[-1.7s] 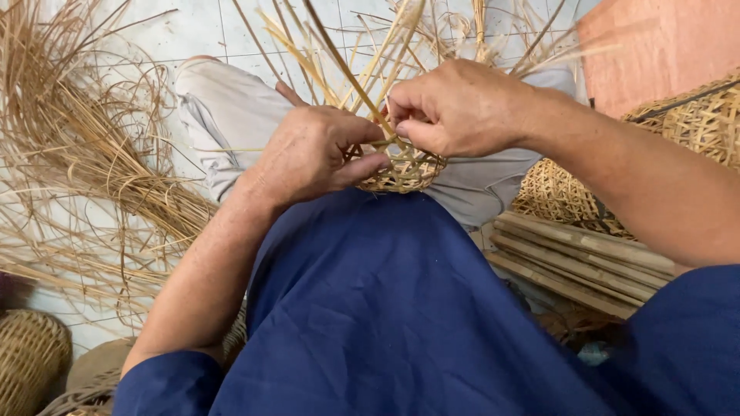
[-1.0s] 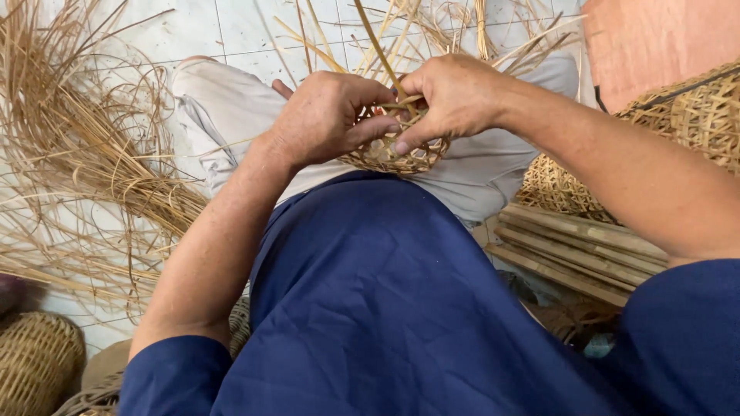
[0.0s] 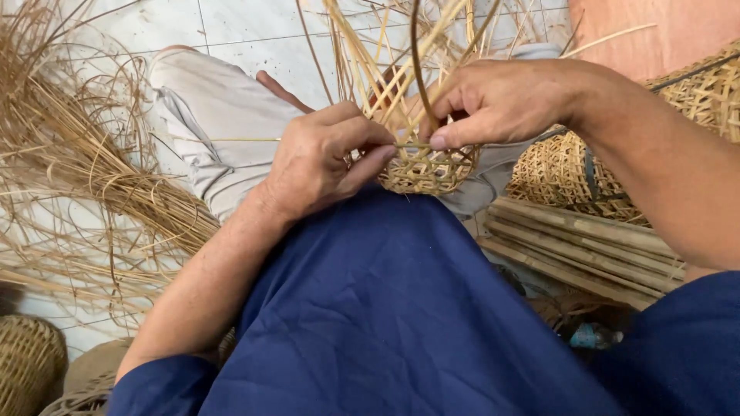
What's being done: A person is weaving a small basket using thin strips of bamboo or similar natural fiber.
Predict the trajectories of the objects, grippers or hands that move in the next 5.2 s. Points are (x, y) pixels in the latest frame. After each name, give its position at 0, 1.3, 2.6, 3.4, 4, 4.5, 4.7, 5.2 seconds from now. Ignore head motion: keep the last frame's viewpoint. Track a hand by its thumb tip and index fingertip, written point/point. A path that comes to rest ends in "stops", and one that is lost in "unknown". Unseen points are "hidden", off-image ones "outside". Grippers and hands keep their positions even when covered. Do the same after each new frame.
small unfinished woven bamboo basket: (425, 159) (405, 159) (405, 157) (412, 146) (414, 151) stops
left hand: (390, 151)/(385, 143) (349, 89)/(381, 68) (371, 106)/(349, 93) (273, 174)/(270, 164) (404, 166)/(403, 100) (401, 170)/(397, 125) (399, 169)/(400, 129) (396, 175)/(399, 141)
right hand: (442, 144)/(438, 150) (401, 148)/(424, 154) (405, 146)/(420, 153) (417, 129)/(416, 143) (432, 143)/(425, 149) (432, 154)/(430, 154) stops

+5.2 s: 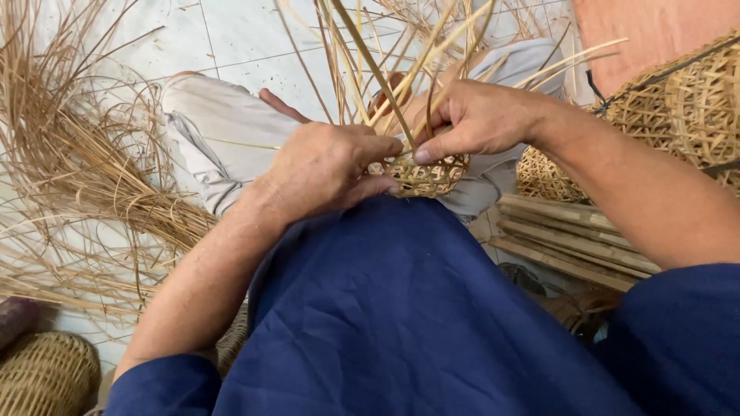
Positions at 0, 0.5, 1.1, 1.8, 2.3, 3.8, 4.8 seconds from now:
small unfinished woven bamboo basket: (414, 165) (411, 167) (413, 169) (363, 162) (336, 153) (341, 158) (342, 159)
left hand: (392, 187)/(393, 153) (386, 151)/(374, 148) (377, 168)/(391, 140) (344, 175)/(350, 144) (335, 165)/(334, 130) (344, 174)/(345, 146) (341, 172)/(337, 142)
right hand: (422, 163)/(425, 167) (417, 164)/(411, 161) (417, 163)/(413, 163) (403, 125)/(391, 128) (377, 118)/(365, 125) (435, 161)/(300, 38) (371, 118)/(361, 129)

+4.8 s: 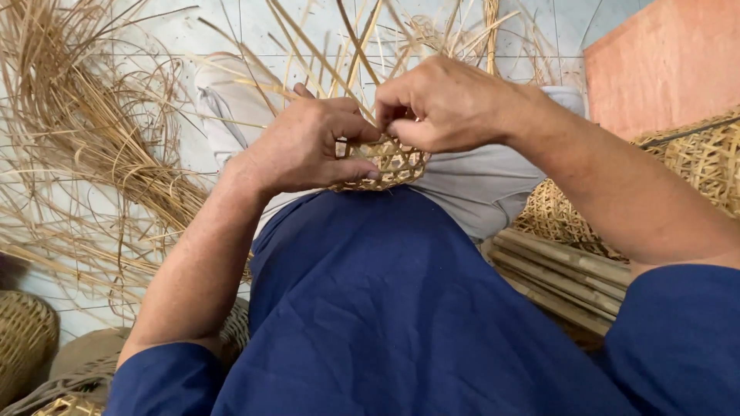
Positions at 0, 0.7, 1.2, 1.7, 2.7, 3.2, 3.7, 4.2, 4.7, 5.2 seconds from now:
small unfinished woven bamboo basket: (373, 159) (388, 157) (395, 163) (387, 161) (379, 165) (382, 165) (378, 168) (379, 166) (379, 166) (388, 159)
left hand: (371, 172)/(371, 143) (370, 148)/(362, 147) (370, 154)/(367, 151) (372, 145)/(364, 138) (351, 124)/(343, 114) (346, 130)/(309, 123) (320, 114)/(304, 120) (277, 160)/(242, 156) (226, 78)/(201, 96) (375, 164)/(368, 115)
right hand: (408, 124)/(396, 133) (413, 125)/(414, 140) (418, 140)/(423, 147) (388, 140)/(413, 147) (377, 146)/(400, 154) (374, 144)/(402, 154) (365, 150)/(381, 153) (377, 145)/(398, 157) (384, 148)/(406, 157) (395, 143)/(416, 150)

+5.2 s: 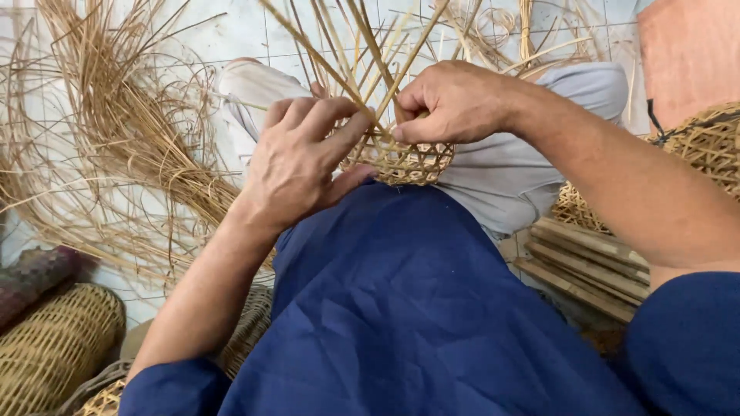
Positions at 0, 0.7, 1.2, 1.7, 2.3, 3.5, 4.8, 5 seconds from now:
left hand: (381, 162)/(372, 111) (368, 141)/(367, 141) (376, 126)/(379, 133) (378, 137)/(354, 147) (376, 141)/(370, 147) (374, 144)/(362, 132) (394, 160)/(386, 146) (390, 159)/(388, 143)
right hand: (405, 137)/(428, 143) (411, 144)/(436, 147) (402, 159)/(426, 151) (402, 169)/(423, 159) (396, 166)/(418, 157) (397, 161)/(417, 149) (386, 124)/(381, 113) (391, 116)/(392, 111)

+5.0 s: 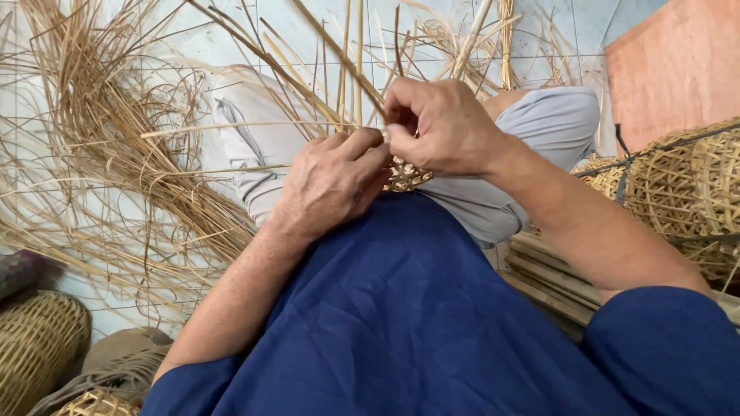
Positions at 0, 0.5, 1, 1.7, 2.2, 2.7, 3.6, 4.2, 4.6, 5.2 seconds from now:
small unfinished woven bamboo basket: (387, 163) (390, 160) (390, 161) (412, 177) (410, 169) (406, 165) (401, 168) (410, 169) (402, 172) (403, 175)
left hand: (386, 170)/(385, 154) (381, 173)/(388, 150) (381, 158)/(380, 145) (399, 176)/(394, 163) (389, 171)/(372, 162) (395, 164)/(382, 156) (394, 159)/(387, 154) (392, 156)/(389, 148) (351, 134)/(367, 116) (368, 151)/(367, 130)
right hand: (389, 129)/(389, 125) (390, 137)/(390, 128) (413, 172)/(398, 172) (445, 146)/(430, 152) (452, 152)/(440, 153) (438, 154)/(428, 137) (408, 148)/(412, 147) (429, 144)/(421, 151) (415, 151)/(416, 161) (399, 155)/(415, 167)

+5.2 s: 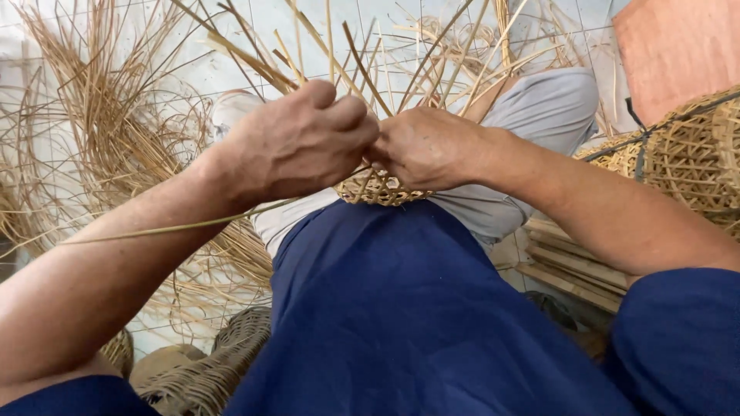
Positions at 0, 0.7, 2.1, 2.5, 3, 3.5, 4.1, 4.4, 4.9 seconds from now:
left hand: (345, 156)/(343, 135) (324, 126)/(323, 120) unknown
right hand: (378, 157)/(396, 167) (384, 155)/(381, 168) (390, 153)/(394, 159) (398, 148)/(407, 149) (394, 156)/(400, 155) (389, 151)/(393, 151) (410, 136)/(388, 139) (389, 122)/(379, 116) (376, 126)/(365, 121)

